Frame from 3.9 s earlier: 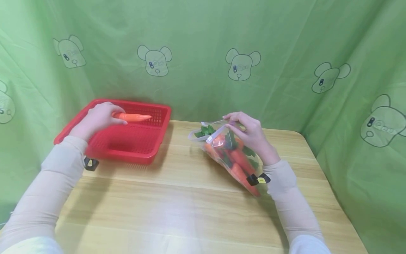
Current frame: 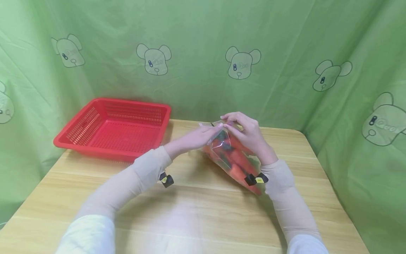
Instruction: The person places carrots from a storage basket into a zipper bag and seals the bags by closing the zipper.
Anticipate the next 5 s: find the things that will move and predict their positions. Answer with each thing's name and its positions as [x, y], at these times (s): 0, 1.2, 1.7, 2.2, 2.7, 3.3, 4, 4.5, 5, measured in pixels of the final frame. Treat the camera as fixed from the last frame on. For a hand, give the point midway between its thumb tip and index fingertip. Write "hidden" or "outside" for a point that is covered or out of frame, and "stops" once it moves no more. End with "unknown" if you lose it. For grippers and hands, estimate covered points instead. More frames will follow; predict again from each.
clear plastic zipper bag: [231, 155] [230, 155] [230, 155] [224, 152] [221, 145] [219, 139] [216, 136] [213, 132] [210, 130]
left hand: [232, 127] [211, 125] [213, 125] [210, 118] [208, 108] [205, 98] [200, 95] [196, 97] [194, 96]
right hand: [236, 126] [238, 127] [240, 127] [244, 124] [253, 116] [257, 109] [250, 115] [257, 110] [256, 108]

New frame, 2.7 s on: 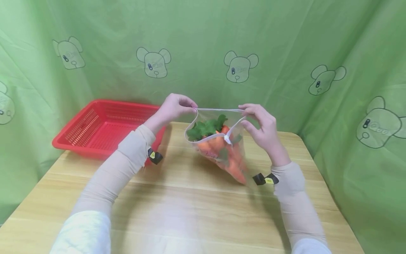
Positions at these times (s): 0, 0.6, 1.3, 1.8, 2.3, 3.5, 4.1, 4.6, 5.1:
clear plastic zipper bag: [219, 146] [217, 140] [215, 137] [212, 134] [209, 131] [213, 140] [213, 144] stops
left hand: [206, 110] [204, 100] [199, 98] [195, 99] [194, 98] [190, 130] [196, 139] [245, 167] [242, 147]
right hand: [251, 118] [255, 111] [248, 117] [254, 112] [254, 111] [261, 139] [260, 145] [257, 147] [256, 150]

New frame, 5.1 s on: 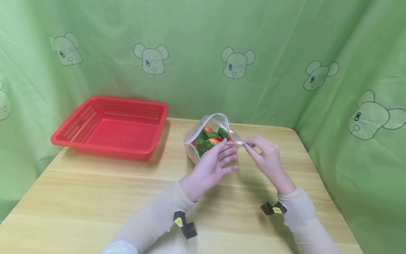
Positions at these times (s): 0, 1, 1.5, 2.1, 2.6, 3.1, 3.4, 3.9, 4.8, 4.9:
left hand: [240, 141] [239, 141] [241, 143] [241, 144] [240, 146] [245, 148] [244, 151] [239, 150] [221, 144] [220, 143]
right hand: [253, 144] [250, 148] [250, 149] [254, 151] [250, 150] [248, 150] [247, 150] [249, 150] [262, 149] [263, 149]

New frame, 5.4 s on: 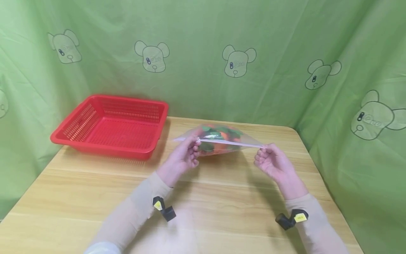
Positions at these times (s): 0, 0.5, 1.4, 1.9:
left hand: [208, 141] [196, 141] [198, 146] [197, 150]
right hand: [272, 147] [280, 147] [271, 155] [267, 158]

